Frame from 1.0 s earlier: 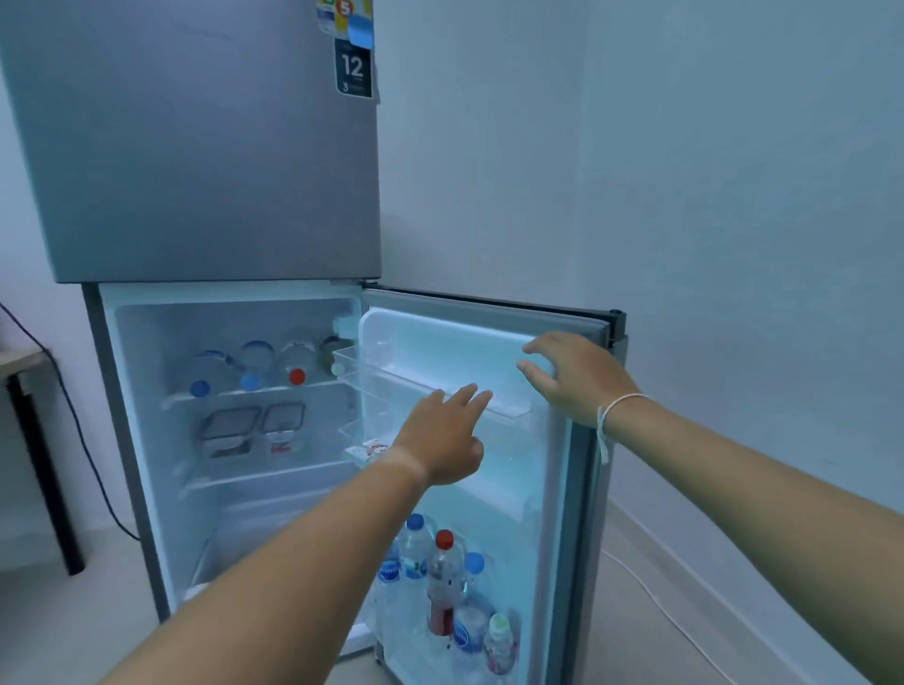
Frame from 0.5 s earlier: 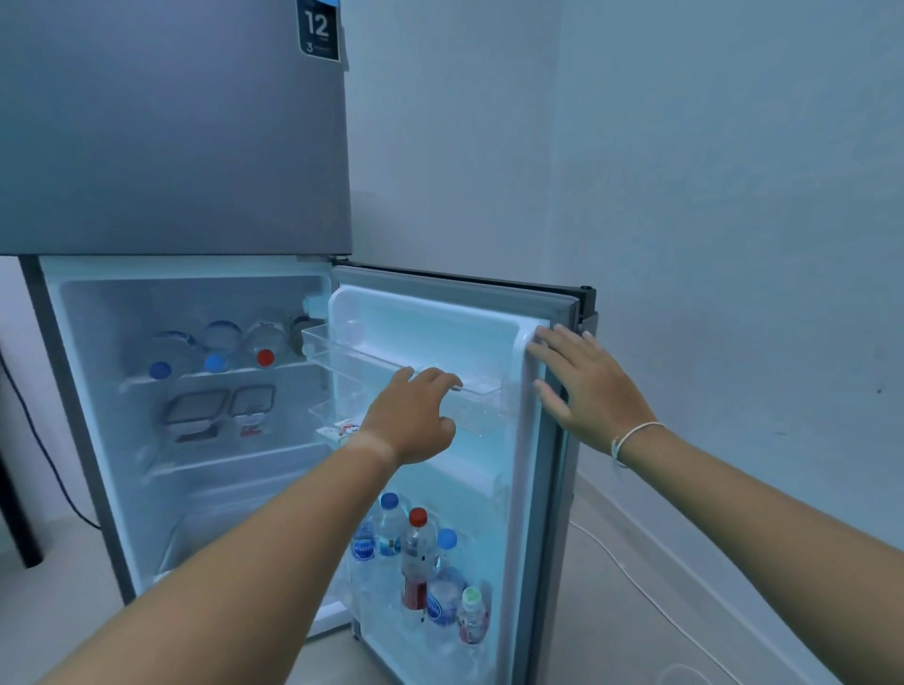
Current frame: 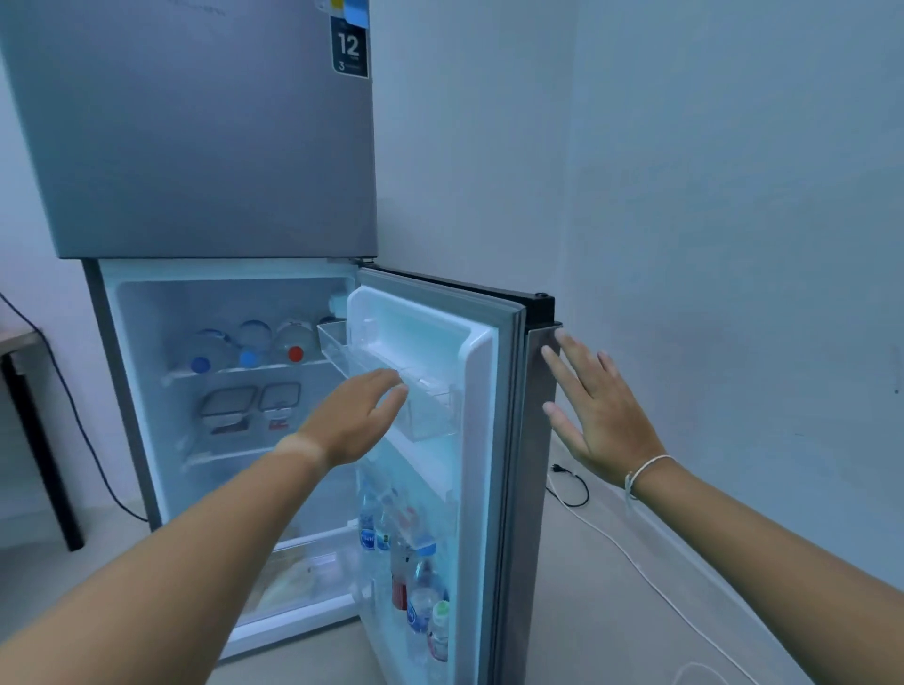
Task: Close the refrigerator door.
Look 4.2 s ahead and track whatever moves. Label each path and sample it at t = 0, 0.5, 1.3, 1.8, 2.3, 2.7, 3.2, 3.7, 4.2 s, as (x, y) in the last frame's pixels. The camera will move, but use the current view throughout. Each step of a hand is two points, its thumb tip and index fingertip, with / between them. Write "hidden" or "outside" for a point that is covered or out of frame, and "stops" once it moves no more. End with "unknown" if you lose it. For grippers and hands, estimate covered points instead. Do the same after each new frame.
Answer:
silver lower refrigerator door: (449, 487) (347, 517) (246, 479) (240, 432) (255, 412) (253, 411) (249, 412) stops
left hand: (405, 389)/(401, 399) (231, 395)/(247, 373) (144, 447)/(166, 409) (159, 402)/(173, 369) (181, 379)/(184, 341) (176, 398)/(180, 362) (182, 386)/(189, 346) (185, 387)/(189, 348) (198, 370)/(194, 338)
right hand: (549, 401)/(547, 348) (388, 429)/(383, 364) (215, 427)/(212, 395) (252, 373)/(246, 353) (291, 375)/(282, 339) (291, 381)/(280, 335) (290, 387)/(282, 342) (278, 375)/(271, 329) (261, 372)/(264, 328)

